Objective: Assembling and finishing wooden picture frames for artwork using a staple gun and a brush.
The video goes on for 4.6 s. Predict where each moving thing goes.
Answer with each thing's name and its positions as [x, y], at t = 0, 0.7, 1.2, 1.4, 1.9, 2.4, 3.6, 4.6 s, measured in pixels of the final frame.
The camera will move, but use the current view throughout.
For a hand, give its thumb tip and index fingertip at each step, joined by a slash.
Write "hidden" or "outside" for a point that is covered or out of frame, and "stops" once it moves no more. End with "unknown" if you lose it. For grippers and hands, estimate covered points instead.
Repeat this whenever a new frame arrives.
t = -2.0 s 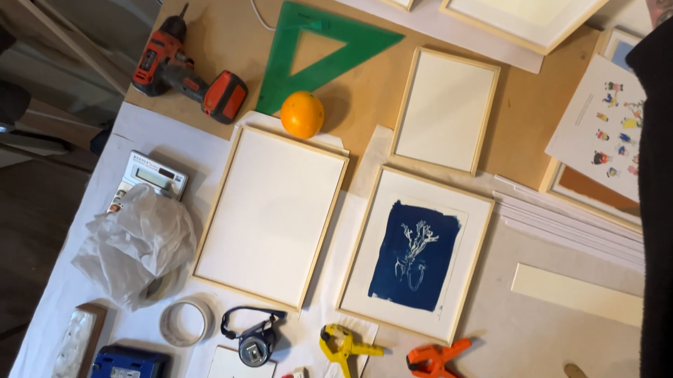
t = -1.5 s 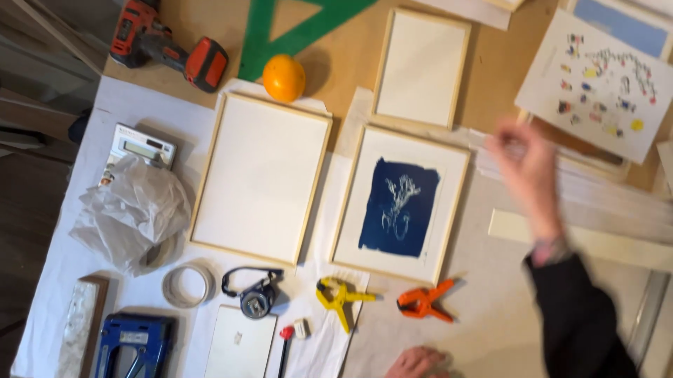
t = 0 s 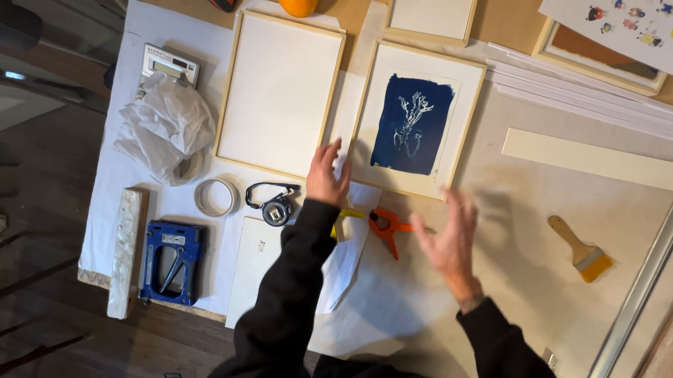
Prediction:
blue botanical cyanotype print: [412, 125] [412, 125] [412, 125] [412, 125] [409, 122] [417, 116] [504, 318] outside
left hand: [348, 163]/[340, 140] [356, 143]/[353, 120] [386, 188]/[385, 167] [387, 189]/[385, 168] [383, 187]/[384, 166] [381, 189]/[383, 166] [390, 361]/[429, 359] outside
right hand: [411, 213]/[440, 186] [434, 177]/[459, 151] [456, 92]/[446, 67] [453, 91]/[443, 68] [452, 83]/[446, 68] [452, 77]/[450, 69] outside outside

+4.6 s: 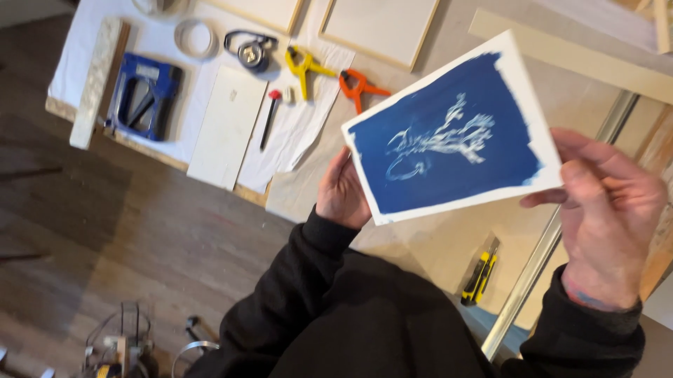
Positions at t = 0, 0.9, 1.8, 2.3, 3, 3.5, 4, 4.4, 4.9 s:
blue botanical cyanotype print: [447, 136] [452, 161] [504, 58] [508, 51] stops
light wooden picture frame with glass: [381, 21] [381, 21] [381, 21] [381, 6] outside outside outside outside outside
white backing board: [381, 21] [381, 21] [381, 21] [381, 6] outside outside outside outside outside
left hand: [345, 151]/[375, 146] [405, 153]/[412, 146] [450, 83]/[442, 68] outside outside outside outside outside outside
right hand: [564, 170]/[563, 134] [527, 159]/[526, 150] [547, 21]/[546, 13] [402, 5]/outside outside outside outside outside outside

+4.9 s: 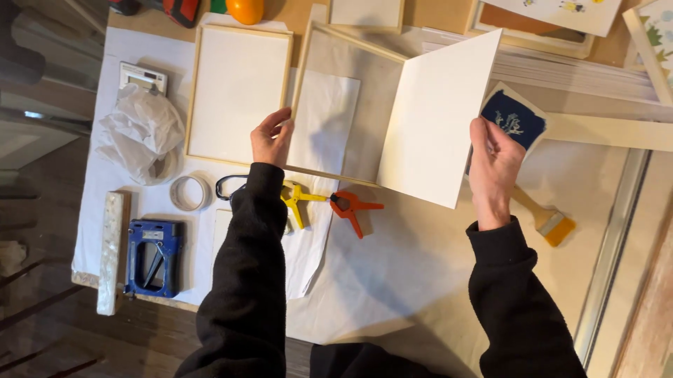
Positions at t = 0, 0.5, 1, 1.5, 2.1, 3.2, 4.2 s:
light wooden picture frame with glass: [345, 105] [347, 118] [351, 108] [358, 125] [358, 125] [356, 106] outside
white backing board: [435, 118] [527, 227] [481, 286] [478, 284] [488, 272] [492, 257] [492, 257]
left hand: [293, 122]/[288, 109] [285, 137]/[292, 125] [302, 131]/[298, 113] [401, 282]/[410, 271] [446, 280]/[437, 251] [315, 133]/[298, 114] outside
right hand: [477, 121]/[473, 117] [583, 275]/[576, 259] [533, 326]/[525, 319] [535, 325]/[528, 316] [521, 302]/[529, 295] [382, 149]/[396, 138] [408, 365]/[411, 343]

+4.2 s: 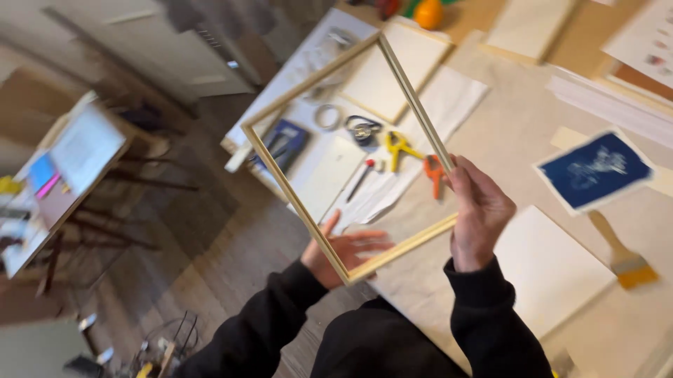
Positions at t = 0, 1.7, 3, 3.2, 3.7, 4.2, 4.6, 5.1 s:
light wooden picture frame with glass: [352, 158] [171, 190] [234, 178] [228, 176] [215, 189] [232, 176] [232, 178] [207, 187]
flat brush with yellow bristles: [620, 253] [427, 156] [236, 121] [386, 194] [281, 225] [155, 260] [127, 220] [196, 220]
left hand: [339, 207]/[384, 232] [218, 237]/[293, 230] [256, 240]/[326, 255] [252, 239]/[323, 252] [246, 245]/[310, 260] [250, 241]/[328, 247] [252, 237]/[326, 245] [234, 239]/[312, 244]
right hand: [456, 170]/[465, 157] [449, 164]/[437, 142] [264, 120]/[239, 134] [405, 189]/[387, 218] [304, 222]/[270, 246] [186, 261]/[152, 284] [160, 237]/[116, 233] [249, 230]/[206, 245]

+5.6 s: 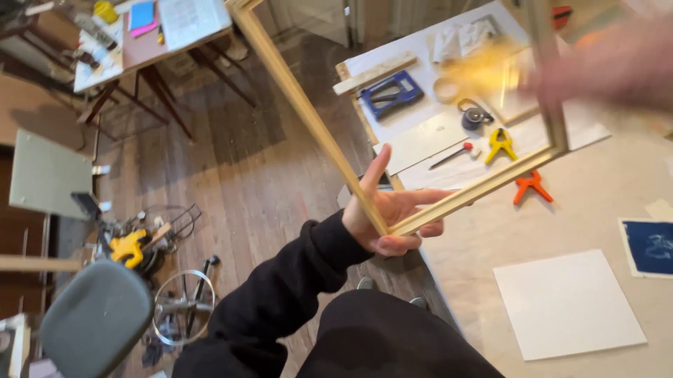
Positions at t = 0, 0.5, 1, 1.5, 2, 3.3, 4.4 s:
light wooden picture frame with glass: [405, 79] [385, 77] [359, 68] [364, 57] [395, 64] [403, 74] [369, 66]
flat brush with yellow bristles: [510, 76] [517, 101] [528, 119] [564, 135] [479, 158] [531, 123] [602, 105]
left hand: [381, 146]/[462, 199] [368, 143]/[445, 194] [360, 144]/[440, 187] [358, 129]/[442, 172] [369, 120]/[455, 159] [374, 125]/[454, 169] [354, 130]/[435, 176]
right hand: [515, 83]/[537, 92] [524, 93]/[533, 94] [557, 130]/[519, 129] [577, 137]/[542, 130] [486, 176]/[468, 163] [550, 141]/[527, 135] [627, 151]/[612, 147]

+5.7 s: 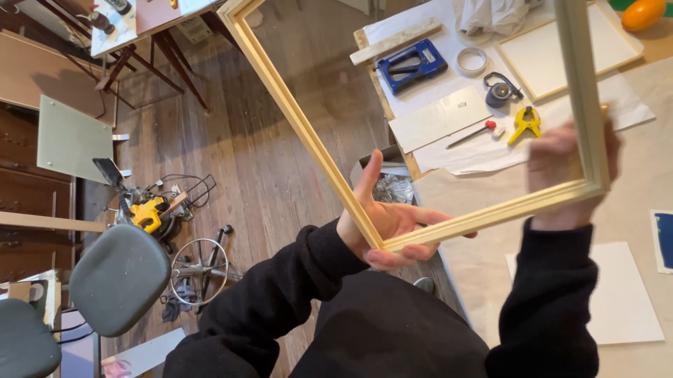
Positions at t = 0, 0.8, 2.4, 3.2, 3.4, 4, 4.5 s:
light wooden picture frame with glass: [421, 94] [426, 109] [413, 145] [431, 150] [449, 154] [456, 155] [446, 152]
flat brush with yellow bristles: [599, 118] [600, 102] [475, 63] [444, 78] [453, 65] [434, 80] [422, 106]
left hand: [375, 149]/[462, 223] [379, 171]/[460, 235] [370, 203]/[450, 273] [386, 207]/[458, 279] [392, 206]/[463, 286] [398, 211]/[465, 293] [388, 206]/[461, 290]
right hand: [615, 128]/[605, 110] [602, 122]/[589, 93] [485, 73]/[477, 59] [451, 87]/[435, 71] [450, 87]/[433, 72] [431, 101]/[415, 88] [418, 124]/[402, 113]

